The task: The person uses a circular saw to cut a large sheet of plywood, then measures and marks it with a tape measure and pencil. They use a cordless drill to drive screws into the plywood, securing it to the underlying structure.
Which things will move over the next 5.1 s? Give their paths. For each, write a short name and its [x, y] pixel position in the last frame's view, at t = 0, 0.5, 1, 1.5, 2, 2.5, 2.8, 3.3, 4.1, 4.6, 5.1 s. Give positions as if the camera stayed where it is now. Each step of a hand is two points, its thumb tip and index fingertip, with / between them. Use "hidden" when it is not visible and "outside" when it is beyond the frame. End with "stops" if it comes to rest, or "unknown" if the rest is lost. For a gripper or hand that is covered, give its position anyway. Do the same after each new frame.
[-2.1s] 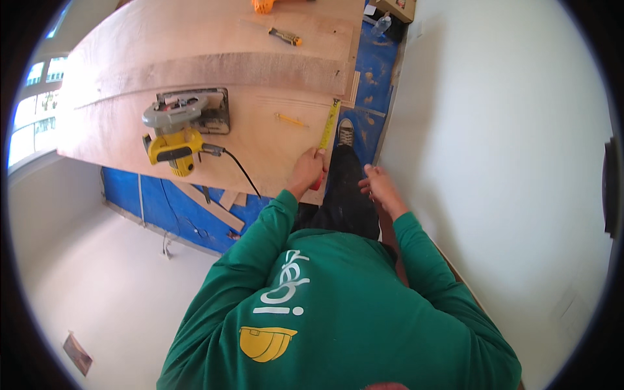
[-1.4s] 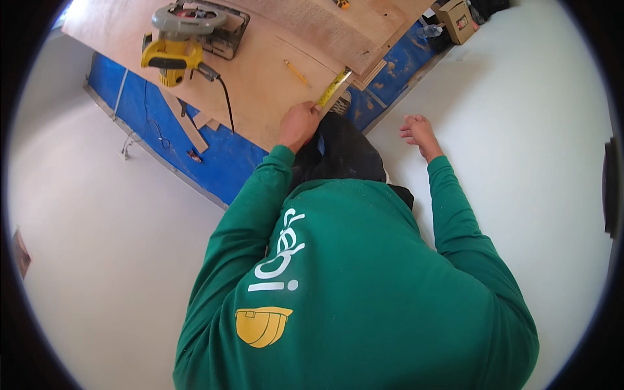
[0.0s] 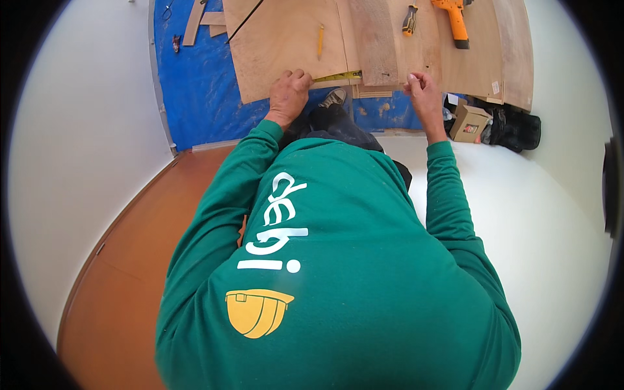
right hand: [409, 74]/[408, 75] [408, 85]/[408, 85] [406, 80]/[405, 80] [395, 81]/[400, 75] [391, 80]/[394, 75] stops

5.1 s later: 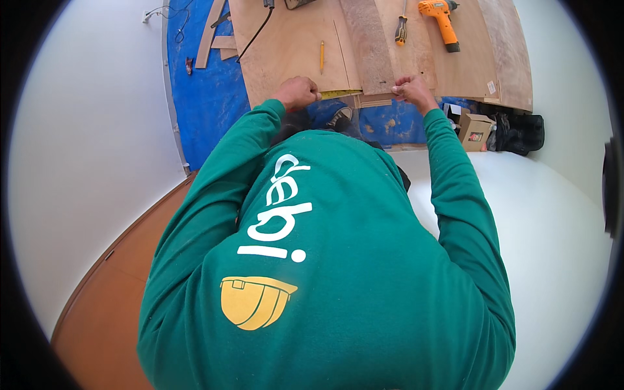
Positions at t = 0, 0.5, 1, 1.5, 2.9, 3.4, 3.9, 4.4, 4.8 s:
red tape measure with yellow blade: [309, 96] [309, 95] [309, 95] [309, 95] [308, 92] [309, 92] [307, 94] [306, 72] [319, 48]
left hand: [318, 98]/[314, 98] [319, 98]/[314, 98] [319, 95]/[313, 97] [317, 93]/[311, 94] [316, 94]/[313, 92] [316, 93]/[313, 90] [316, 93]/[312, 91] [311, 73]/[308, 70] [328, 60]/[327, 43]

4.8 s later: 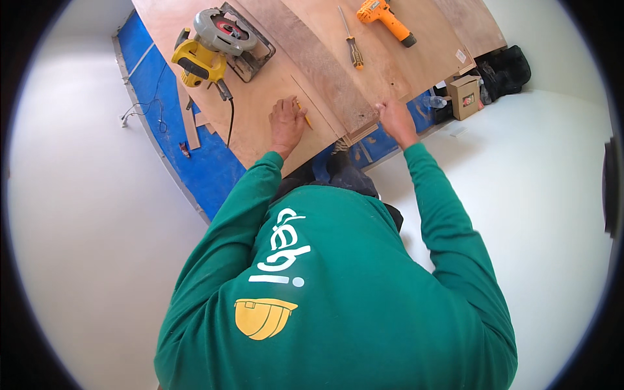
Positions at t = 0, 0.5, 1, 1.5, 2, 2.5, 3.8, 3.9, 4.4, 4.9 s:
orange cordless drill: [382, 16] [382, 16] [382, 16] [382, 16] [385, 14] [410, 90] [394, 88] [392, 88] [390, 88] [389, 82]
left hand: [304, 111]/[296, 96] [327, 115]/[333, 92] [334, 120]/[339, 99] [362, 117]/[365, 115] [347, 102]/[350, 97] [345, 94]/[348, 88] stops
right hand: [373, 111]/[378, 113] [368, 118]/[370, 118] [370, 119]/[372, 117] [375, 121]/[374, 119] [380, 18]/[391, 7] [394, 105]/[391, 97] [381, 105]/[381, 96] [381, 105]/[380, 96] [378, 108]/[380, 99] [376, 103]/[379, 95]

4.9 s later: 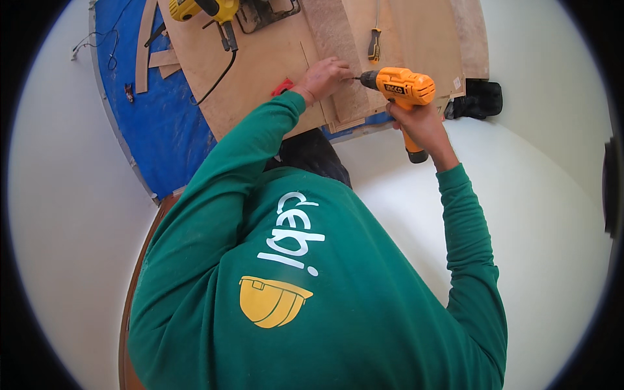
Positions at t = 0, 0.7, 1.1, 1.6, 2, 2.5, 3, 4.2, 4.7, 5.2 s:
red tape measure with yellow blade: [283, 89] [283, 89] [283, 89] [286, 89] [289, 88] [292, 126] [274, 131] [285, 122] [286, 118] [288, 116]
orange cordless drill: [404, 91] [402, 94] [401, 91] [427, 80] [401, 60] [409, 67] stops
left hand: [349, 81]/[351, 77] [349, 85]/[352, 80] [348, 81]/[352, 77] [339, 70]/[345, 61] [299, 98]/[291, 70] [298, 136]/[301, 117] [284, 136]/[280, 129] [294, 119]/[289, 119] [296, 116]/[288, 115] [298, 114]/[289, 114]
right hand: [390, 108]/[391, 99] [388, 111]/[387, 103] [387, 108]/[385, 98] [406, 88]/[413, 82] [401, 69]/[411, 60] [301, 115]/[288, 122] [319, 130]/[315, 131] [355, 94]/[364, 99] [353, 90]/[364, 94] [356, 92]/[365, 89]

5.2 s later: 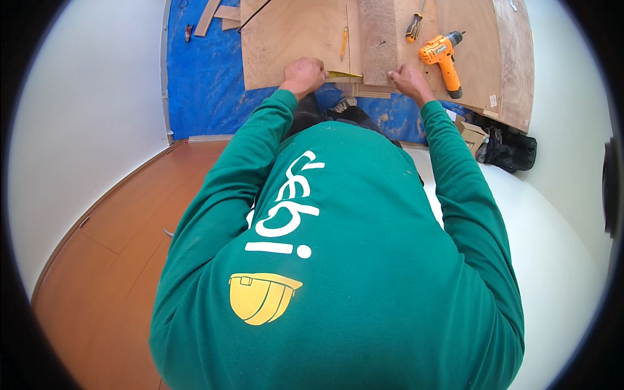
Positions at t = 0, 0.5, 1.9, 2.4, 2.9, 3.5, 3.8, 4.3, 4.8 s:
red tape measure with yellow blade: [317, 74] [318, 73] [316, 74] [316, 75] [316, 74] [315, 75] [317, 59] hidden hidden
left hand: [326, 75]/[318, 74] [326, 73]/[319, 72] [324, 76]/[317, 75] [323, 76]/[316, 75] [324, 76]/[316, 76] [324, 76]/[315, 75] [329, 56]/[323, 60] [376, 30]/outside [368, 31]/outside
right hand: [388, 73]/[399, 78] [387, 73]/[398, 77] [382, 77]/[394, 77] [382, 77]/[393, 78] [382, 77]/[394, 77] [381, 77]/[394, 78] [382, 78]/[394, 79] [380, 80]/[390, 82] [431, 74]/[449, 65]

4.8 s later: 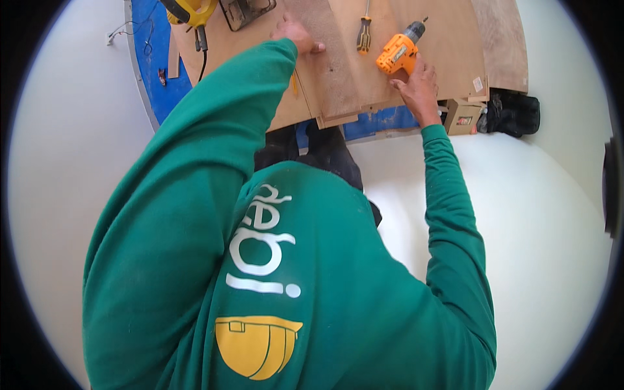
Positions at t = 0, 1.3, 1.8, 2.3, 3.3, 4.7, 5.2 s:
red tape measure with yellow blade: hidden hidden hidden hidden hidden [180, 156] [128, 139]
orange cordless drill: [402, 53] [381, 89] [382, 88] [383, 86] [377, 81] [215, 137] [135, 102]
left hand: [321, 47]/[283, 21] [332, 45]/[295, 19] [332, 47]/[296, 19] [332, 46]/[298, 20] [336, 46]/[304, 22] [169, 144]/[176, 140] [121, 130]/[125, 124]
right hand: [400, 76]/[418, 61] [373, 111]/[375, 101] [373, 108]/[376, 104] [375, 109]/[377, 103] [378, 103]/[376, 89] [226, 160]/[232, 148] [143, 120]/[150, 111]

